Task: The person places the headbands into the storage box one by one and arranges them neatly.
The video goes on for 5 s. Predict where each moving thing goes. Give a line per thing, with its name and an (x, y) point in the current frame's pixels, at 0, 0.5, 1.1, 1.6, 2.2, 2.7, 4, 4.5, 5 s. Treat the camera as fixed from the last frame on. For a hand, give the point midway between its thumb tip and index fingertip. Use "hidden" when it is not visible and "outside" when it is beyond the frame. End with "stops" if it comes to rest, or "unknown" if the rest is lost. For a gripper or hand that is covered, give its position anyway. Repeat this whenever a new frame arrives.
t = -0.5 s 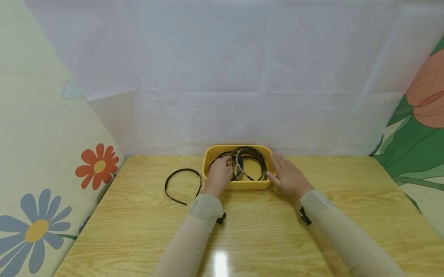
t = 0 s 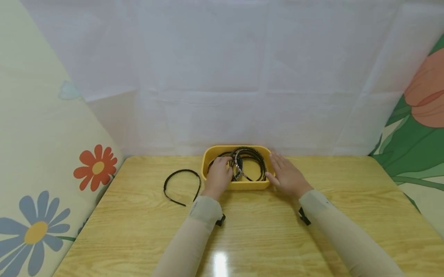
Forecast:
thin black toothed headband: (182, 186) (182, 186) (182, 186) (182, 186) (183, 187) (183, 188) (180, 186) (181, 180) (181, 177)
left hand: (218, 162) (210, 161) (180, 162) (153, 173) (151, 184) (150, 187) (150, 183) (149, 176) (149, 170)

